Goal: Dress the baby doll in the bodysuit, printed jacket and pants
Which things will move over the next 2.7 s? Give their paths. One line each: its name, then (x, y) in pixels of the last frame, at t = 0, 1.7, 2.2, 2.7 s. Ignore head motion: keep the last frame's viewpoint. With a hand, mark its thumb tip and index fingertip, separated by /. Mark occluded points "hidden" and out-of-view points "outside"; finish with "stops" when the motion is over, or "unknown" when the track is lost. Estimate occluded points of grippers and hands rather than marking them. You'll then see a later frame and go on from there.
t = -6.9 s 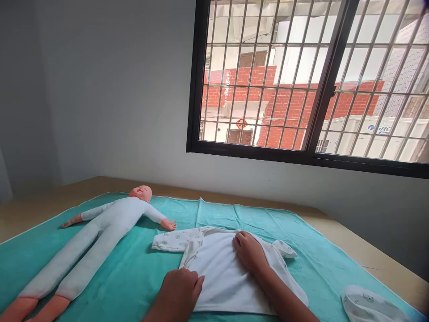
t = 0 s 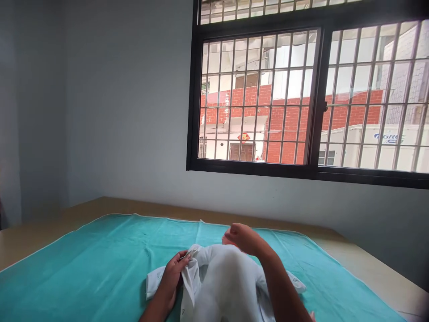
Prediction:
baby doll with white cloth body: (228, 282) (208, 289) (214, 289) hidden
white printed baby jacket: (191, 282) (184, 273) (186, 283) (184, 278)
left hand: (194, 256)/(192, 254) (189, 238)/(189, 246) (191, 239)/(195, 245) (166, 261)/(168, 263)
right hand: (228, 233)/(232, 243) (237, 277)/(225, 266) (234, 273)/(224, 263) unknown

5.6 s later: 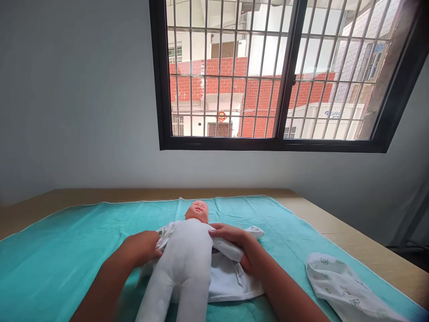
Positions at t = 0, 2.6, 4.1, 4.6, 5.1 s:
baby doll with white cloth body: (188, 253) (197, 227) hidden (204, 242) hidden
white printed baby jacket: (218, 270) (230, 251) (226, 260) (215, 242) (211, 245)
left hand: (161, 249)/(156, 252) (217, 222)/(217, 219) unknown
right hand: (208, 233)/(203, 232) (234, 222)/(240, 221) (200, 252)/(191, 246) unknown

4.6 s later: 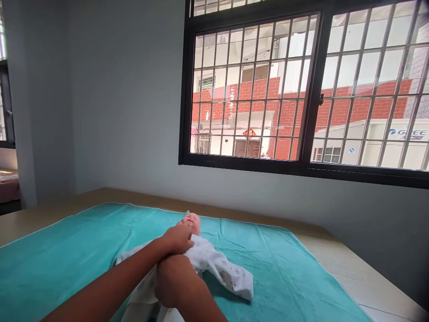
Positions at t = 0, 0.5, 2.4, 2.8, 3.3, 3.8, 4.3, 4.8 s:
baby doll with white cloth body: (180, 258) hidden (147, 270) stops
white printed baby jacket: (191, 261) (174, 259) (113, 273) stops
white printed baby pants: hidden hidden hidden (198, 285) (187, 291) (166, 283) (129, 265) (129, 271)

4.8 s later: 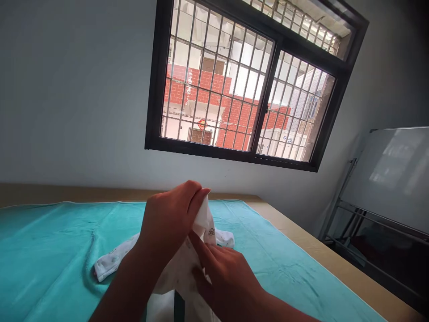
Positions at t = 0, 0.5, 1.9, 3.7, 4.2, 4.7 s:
white printed baby pants: (194, 250) (208, 238) (205, 230) (215, 280) (207, 286) (223, 297)
left hand: (203, 190)/(194, 201) (189, 177)/(183, 185) unknown
right hand: (198, 271)/(188, 236) (240, 228)/(232, 207) (216, 230)/(228, 233) unknown

